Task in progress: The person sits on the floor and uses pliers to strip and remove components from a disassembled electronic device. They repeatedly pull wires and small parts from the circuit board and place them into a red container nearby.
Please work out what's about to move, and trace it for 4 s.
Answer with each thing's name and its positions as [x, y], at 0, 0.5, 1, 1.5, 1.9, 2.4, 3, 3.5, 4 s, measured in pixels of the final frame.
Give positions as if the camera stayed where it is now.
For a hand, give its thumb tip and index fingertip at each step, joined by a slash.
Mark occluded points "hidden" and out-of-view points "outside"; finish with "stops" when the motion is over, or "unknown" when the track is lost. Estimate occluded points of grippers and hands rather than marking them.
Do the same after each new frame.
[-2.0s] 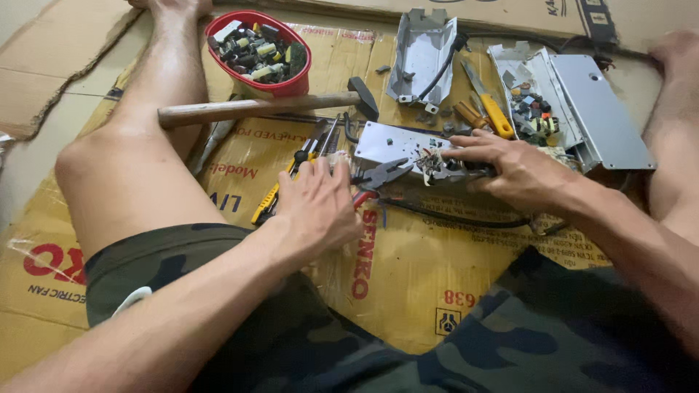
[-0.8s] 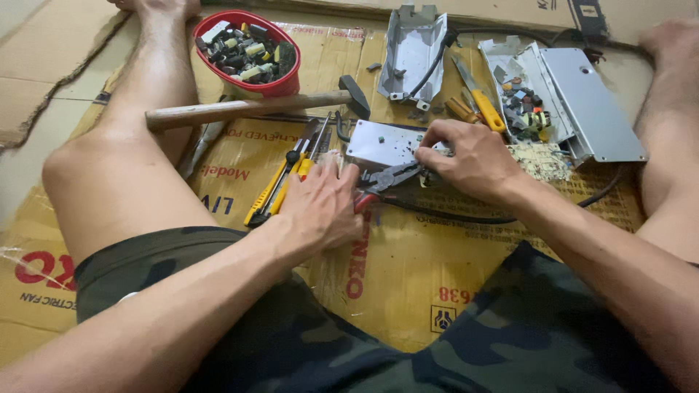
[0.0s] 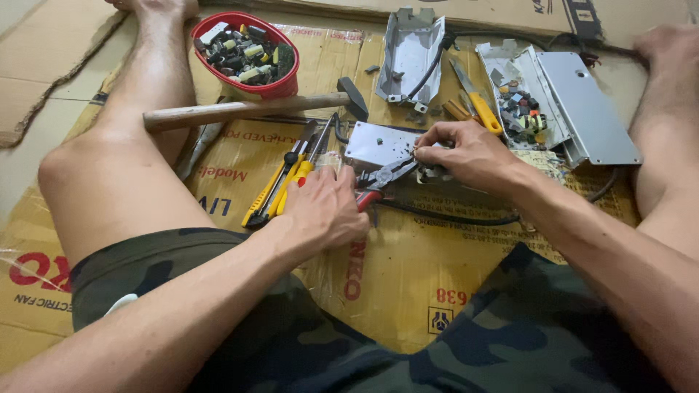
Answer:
red and black handled pliers: [367, 187] [365, 181] [365, 181] [369, 185] [388, 185] [392, 187] [398, 185] [391, 195] [364, 197]
circuit board: [489, 168] [489, 169] [489, 169] [490, 167] [490, 168] [492, 172] [496, 180] [495, 177] [492, 172]
left hand: [372, 212]/[344, 192] [354, 201]/[343, 176] [355, 203]/[344, 179] [370, 208]/[348, 196] [401, 205]/[371, 213] [388, 201]/[371, 213] [413, 200]/[408, 199] [398, 197]/[414, 207] [368, 233]/[363, 236]
right hand: [417, 157]/[417, 154] [424, 162]/[419, 165] [418, 158]/[419, 160] [416, 151]/[417, 156] [419, 148]/[417, 152] [426, 157]/[415, 154] [444, 156]/[448, 151] [438, 160]/[443, 152] [410, 165]/[414, 159]

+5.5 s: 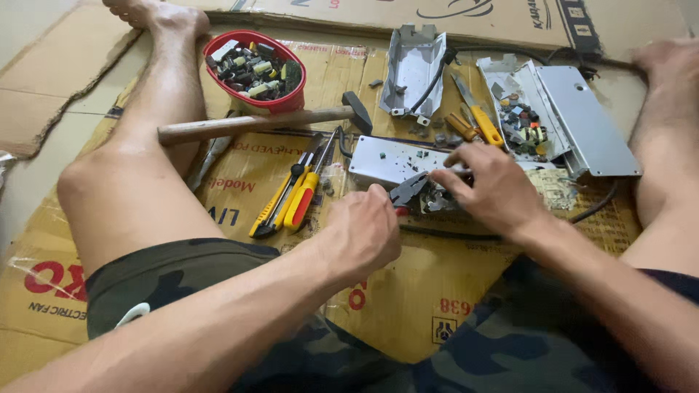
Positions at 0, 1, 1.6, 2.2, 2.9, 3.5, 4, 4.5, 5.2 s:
red and black handled pliers: [391, 202] [406, 226] [394, 220] [382, 210] [400, 215] [430, 215] [403, 207] [369, 230] [358, 245]
small piece of copper wire: hidden hidden hidden hidden hidden hidden [444, 150] [444, 151] [378, 198]
left hand: [385, 221]/[370, 214] [424, 223]/[419, 226] [386, 252]/[382, 241] [371, 234]/[367, 215] [412, 241]/[406, 239] [445, 221]/[441, 222] [404, 239]/[395, 221] [384, 228]/[368, 222] [377, 191]/[378, 200]
right hand: [436, 168]/[446, 173] [467, 159]/[457, 154] [464, 160]/[454, 156] [460, 160]/[453, 154] [461, 157]/[451, 154] [457, 162]/[445, 154] [457, 150]/[443, 151] [467, 152]/[455, 142] [386, 204]/[375, 197]

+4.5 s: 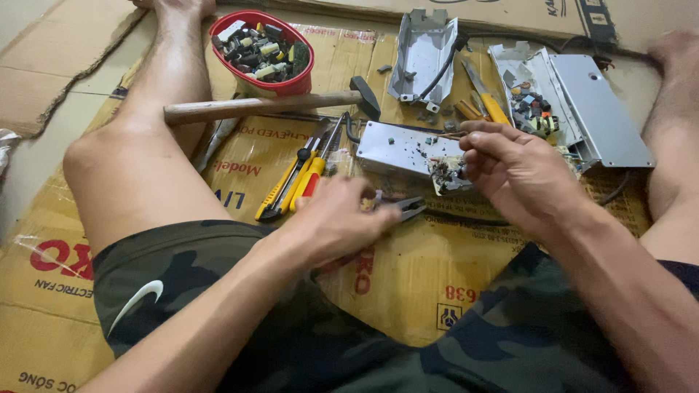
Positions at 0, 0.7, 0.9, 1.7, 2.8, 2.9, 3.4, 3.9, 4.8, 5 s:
red and black handled pliers: [377, 213] [366, 228] [366, 228] [366, 228] [370, 234] [373, 235] [389, 171] [400, 149] [396, 164] [405, 181]
circuit board: [497, 172] [497, 172] [497, 172] [505, 167] [492, 155] [489, 153] [497, 158] [504, 155] [502, 160] [501, 159]
small piece of copper wire: [454, 135] [385, 182] [386, 197] hidden hidden hidden hidden hidden hidden hidden
left hand: [393, 211]/[375, 206] [385, 175]/[385, 185] [384, 191]/[385, 203] [296, 28]/[280, 30] [363, 267]/[356, 252] [365, 275]/[357, 256] [365, 189]/[374, 159] [378, 147]/[383, 137] [373, 165]/[380, 153] [387, 200]/[371, 190]
right hand: [478, 137]/[466, 127] [394, 188]/[383, 182] [385, 206]/[384, 211] [427, 195]/[446, 163] [436, 198]/[459, 140] [439, 201]/[472, 130] [469, 157]/[491, 130] [464, 161]/[491, 126] [461, 157]/[489, 128] [460, 154]/[489, 126]

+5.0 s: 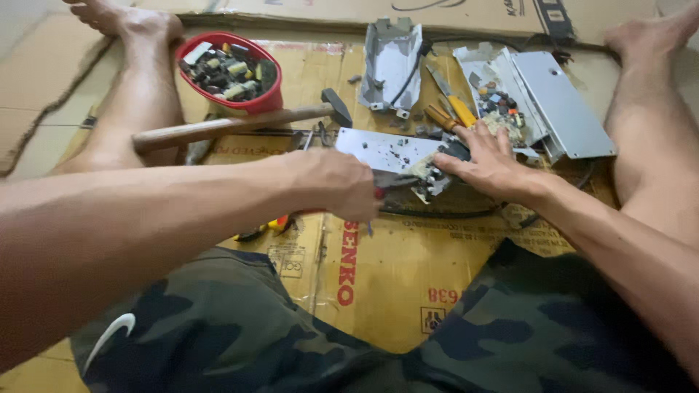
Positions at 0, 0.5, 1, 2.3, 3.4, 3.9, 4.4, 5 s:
red and black handled pliers: [376, 190] [375, 206] [361, 216] [354, 226] [359, 239] stops
circuit board: [465, 160] [463, 153] [465, 149] [465, 154] [476, 161] [480, 157] [480, 161] [470, 165]
left hand: [361, 209]/[346, 201] [377, 222]/[354, 212] [360, 241]/[346, 215] [369, 246]/[349, 222] [409, 166]/[411, 168] [412, 170]/[408, 166] [405, 166]/[408, 171] [350, 278]/[318, 239]
right hand: [427, 158]/[455, 128] [426, 156]/[456, 129] [410, 173]/[416, 173] [417, 164]/[428, 169] [429, 143]/[436, 141] [433, 144]/[438, 141] [437, 140]/[442, 141] [408, 143]/[431, 145]

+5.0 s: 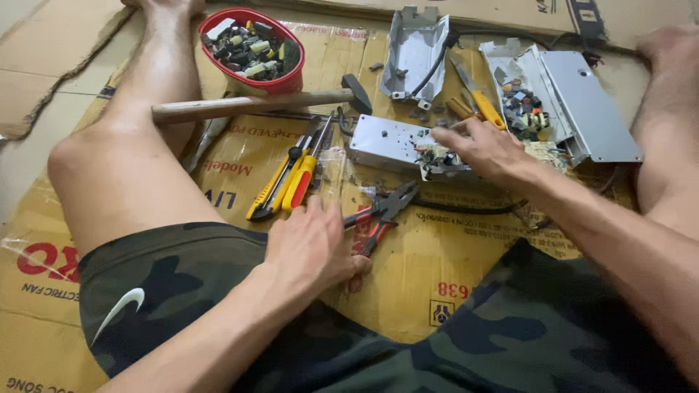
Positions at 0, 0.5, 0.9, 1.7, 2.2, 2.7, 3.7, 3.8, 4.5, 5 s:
red and black handled pliers: [377, 217] [373, 217] [370, 209] [380, 141] [386, 151] [387, 156] [394, 166] [394, 162] [389, 164] [398, 186]
left hand: [362, 264]/[331, 223] [371, 264]/[347, 224] [362, 226]/[350, 220] [358, 158]/[371, 141] [366, 166]/[366, 151] [363, 177]/[369, 150] [364, 191]/[372, 170] [359, 186]/[374, 158] [369, 183]/[365, 165] [411, 208]/[405, 203]
right hand: [430, 133]/[451, 137] [419, 147]/[451, 130] [424, 143]/[449, 132] [469, 160]/[458, 158] [455, 146]/[444, 129] [454, 147]/[444, 131] [455, 147]/[445, 129] [455, 147]/[445, 129] [456, 144]/[446, 129] [456, 141]/[445, 128]

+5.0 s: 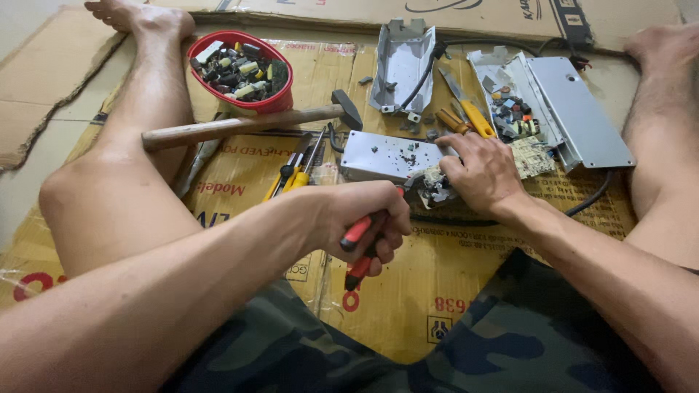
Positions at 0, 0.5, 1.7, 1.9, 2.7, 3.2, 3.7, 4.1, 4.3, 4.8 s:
red and black handled pliers: [382, 216] [378, 188] [376, 215] [383, 220] [387, 209] [377, 219] stops
left hand: [401, 231]/[395, 226] [354, 213]/[363, 187] [399, 226]/[392, 231] [398, 240]/[393, 242] [385, 237]/[372, 226] [375, 249]/[367, 232] stops
right hand: [447, 157]/[436, 144] [446, 161]/[436, 144] [448, 161]/[432, 144] [445, 161]/[432, 142] [431, 166]/[438, 159] [433, 175]/[443, 180] [426, 177]/[431, 177] [418, 176]/[426, 178] [430, 180]/[424, 178] [428, 178]/[433, 175]

